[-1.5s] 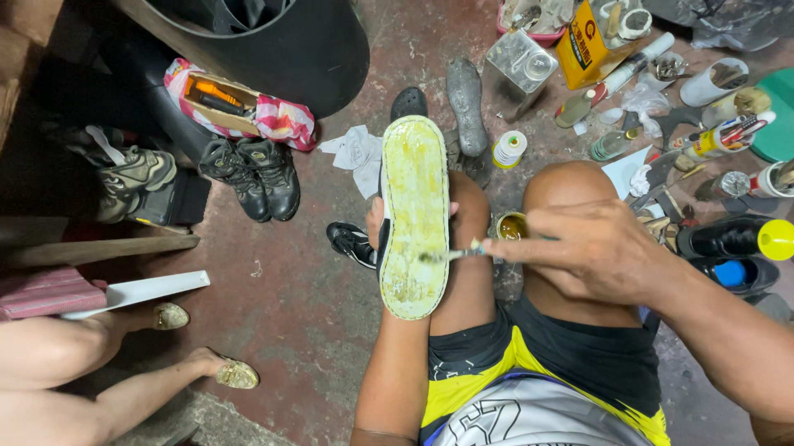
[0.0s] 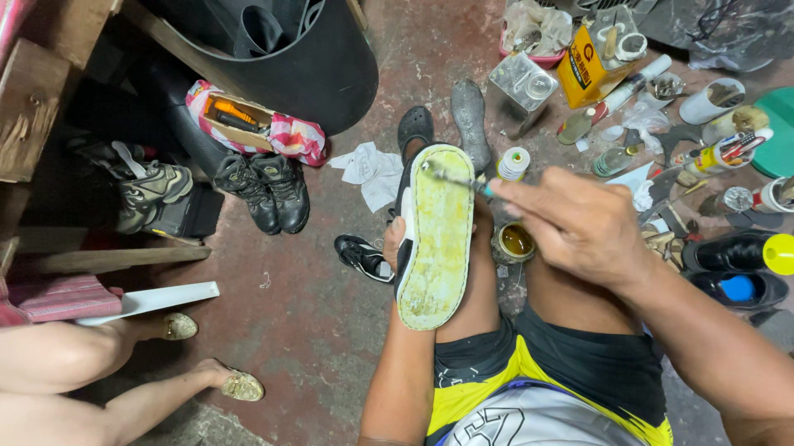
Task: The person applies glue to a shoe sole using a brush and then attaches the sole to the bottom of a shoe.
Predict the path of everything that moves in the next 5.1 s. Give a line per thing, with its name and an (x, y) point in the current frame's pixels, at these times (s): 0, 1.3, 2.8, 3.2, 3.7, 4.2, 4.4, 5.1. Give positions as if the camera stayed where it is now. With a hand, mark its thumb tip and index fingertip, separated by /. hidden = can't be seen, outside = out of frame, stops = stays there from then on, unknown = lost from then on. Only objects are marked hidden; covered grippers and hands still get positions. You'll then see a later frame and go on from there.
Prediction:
black and white sneaker with pale sole: (433, 235) (430, 214) (425, 208) (428, 209) (424, 211) (429, 226) (431, 225) (379, 165)
teal-handled glue brush: (484, 188) (471, 263) (558, 247) (566, 286) (499, 313) (506, 190) (515, 130) (649, 125)
left hand: (393, 221)/(444, 195) (387, 206)/(434, 177) (381, 203)/(426, 176) (383, 201)/(426, 172) (385, 201)/(430, 178) (387, 209)/(435, 182) (391, 209)/(435, 182) (333, 169)/(331, 141)
right hand: (511, 211)/(497, 183) (500, 282)/(480, 261) (585, 251)/(574, 241) (607, 291)/(583, 270) (537, 330)/(504, 307) (553, 209)/(523, 186) (546, 161)/(528, 135) (628, 154)/(605, 164)

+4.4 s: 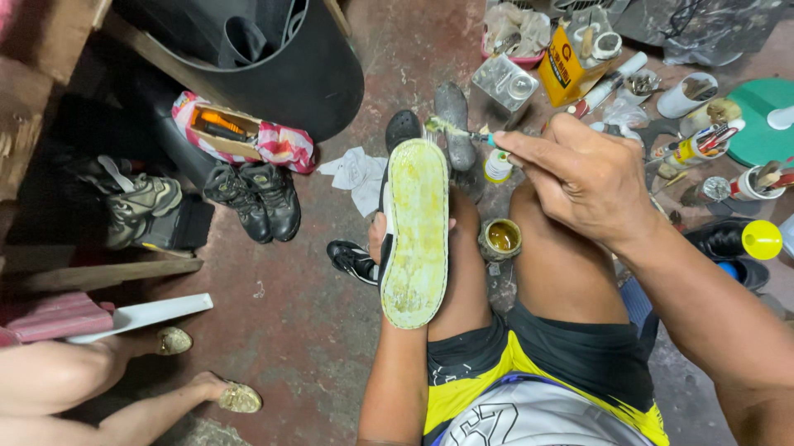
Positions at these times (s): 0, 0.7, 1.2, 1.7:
black and white sneaker with pale sole: (414, 232) (358, 176) (470, 166) (481, 156)
teal-handled glue brush: (485, 138) (612, 127) (550, 114) (573, 73)
left hand: (374, 218)/(417, 189) (313, 182)/(310, 155) (457, 185)/(436, 143) (488, 191)/(474, 176)
right hand: (517, 165)/(497, 141) (594, 155)/(575, 166) (527, 184)/(497, 128) (516, 157)/(538, 118)

